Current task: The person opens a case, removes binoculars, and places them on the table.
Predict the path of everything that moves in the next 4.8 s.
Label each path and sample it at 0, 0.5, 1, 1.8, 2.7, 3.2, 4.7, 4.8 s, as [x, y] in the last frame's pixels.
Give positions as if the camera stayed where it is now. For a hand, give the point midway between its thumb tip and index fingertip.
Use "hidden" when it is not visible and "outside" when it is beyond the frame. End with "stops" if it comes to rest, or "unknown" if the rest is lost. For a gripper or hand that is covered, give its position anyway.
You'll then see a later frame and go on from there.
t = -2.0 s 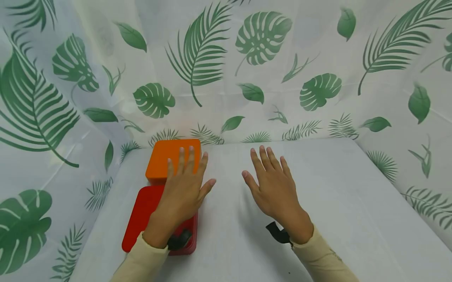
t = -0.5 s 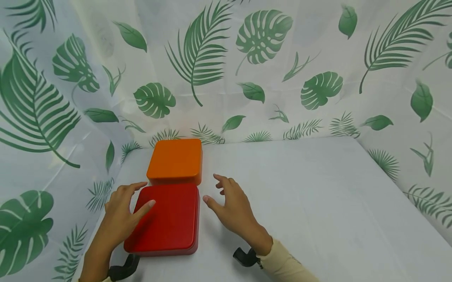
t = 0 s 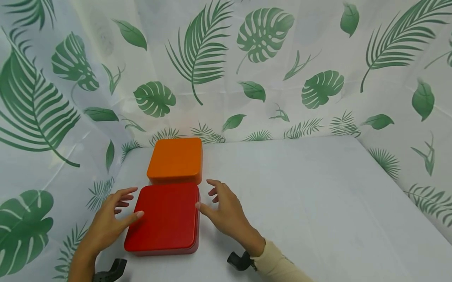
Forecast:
red square lid: [164, 217] [164, 217] [164, 217] [164, 216] [184, 207] [207, 204] [260, 210] [260, 211]
left hand: [149, 199] [146, 203] [147, 206] [146, 207] [164, 198] [188, 196] [241, 200] [241, 202]
right hand: [209, 192] [204, 198] [201, 204] [201, 204] [222, 194] [245, 194] [295, 202] [295, 203]

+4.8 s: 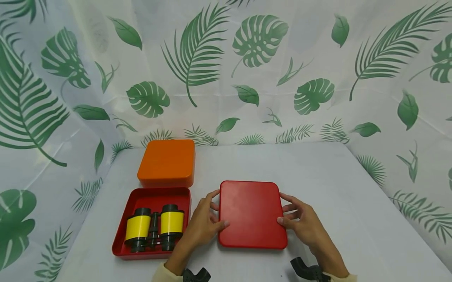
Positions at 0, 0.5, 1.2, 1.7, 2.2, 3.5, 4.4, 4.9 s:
yellow and black binoculars: [155, 228] [155, 228] [155, 228] [155, 228] [155, 228] [155, 219] [158, 219] [159, 215]
left hand: [233, 205] [234, 209] [233, 209] [211, 198] [166, 207] [153, 213] [149, 218] [149, 211]
right hand: [286, 206] [285, 210] [280, 205] [248, 196] [207, 206] [176, 209] [181, 209] [183, 205]

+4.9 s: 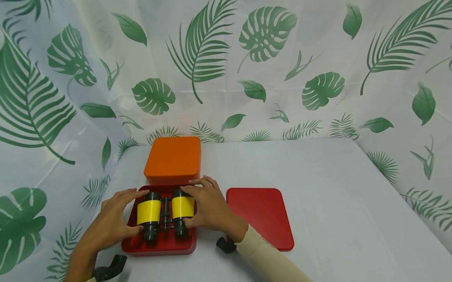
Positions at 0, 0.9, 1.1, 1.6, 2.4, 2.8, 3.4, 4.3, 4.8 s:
yellow and black binoculars: [166, 213] [198, 205] [212, 205] [241, 206] [291, 210] [309, 213] [324, 216] stops
left hand: [156, 209] [187, 199] [202, 199] [230, 198] [280, 201] [299, 204] [313, 206] [315, 195] [289, 177]
right hand: [190, 203] [223, 198] [237, 199] [267, 200] [317, 205] [334, 209] [348, 212] [341, 196] [316, 173]

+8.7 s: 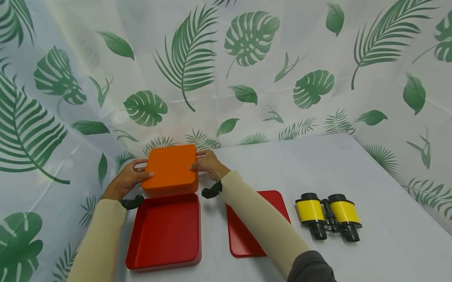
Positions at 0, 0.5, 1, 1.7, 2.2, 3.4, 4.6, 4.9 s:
orange square lid: [171, 166] [171, 165] [171, 165] [169, 164] [172, 161] [218, 154] [242, 163] [242, 165]
left hand: [160, 165] [159, 165] [159, 166] [155, 164] [158, 160] [203, 153] [229, 162] [229, 165]
right hand: [201, 160] [201, 160] [201, 161] [201, 159] [206, 156] [250, 151] [272, 160] [271, 162]

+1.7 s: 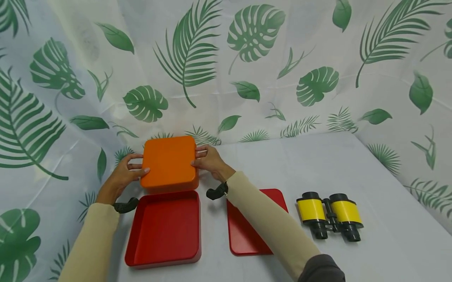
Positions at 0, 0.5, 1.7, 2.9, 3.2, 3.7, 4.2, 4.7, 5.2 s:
orange square lid: [169, 161] [173, 158] [219, 152] [243, 161] [243, 163] stops
left hand: [155, 161] [158, 157] [204, 150] [230, 160] [230, 162] [230, 165] [228, 154] [201, 150] [178, 154]
right hand: [201, 157] [206, 154] [252, 149] [274, 158] [273, 161] [272, 161] [265, 152] [242, 150] [214, 153]

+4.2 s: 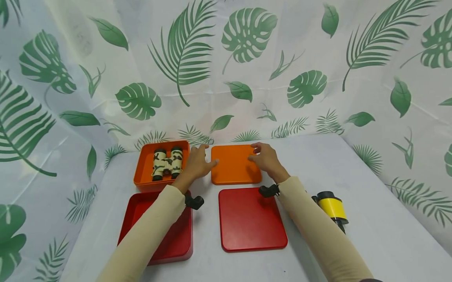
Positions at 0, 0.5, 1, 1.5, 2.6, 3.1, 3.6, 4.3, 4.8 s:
camouflage binoculars: [167, 163] [167, 163] [167, 163] [167, 163] [167, 163] [167, 163] [165, 157] [178, 151] [195, 152]
left hand: [221, 152] [194, 148] [171, 152] [166, 159] [168, 160] [167, 160] [165, 152] [177, 147] [194, 147]
right hand: [257, 151] [234, 148] [207, 152] [188, 159] [181, 158] [180, 158] [180, 150] [193, 145] [209, 145]

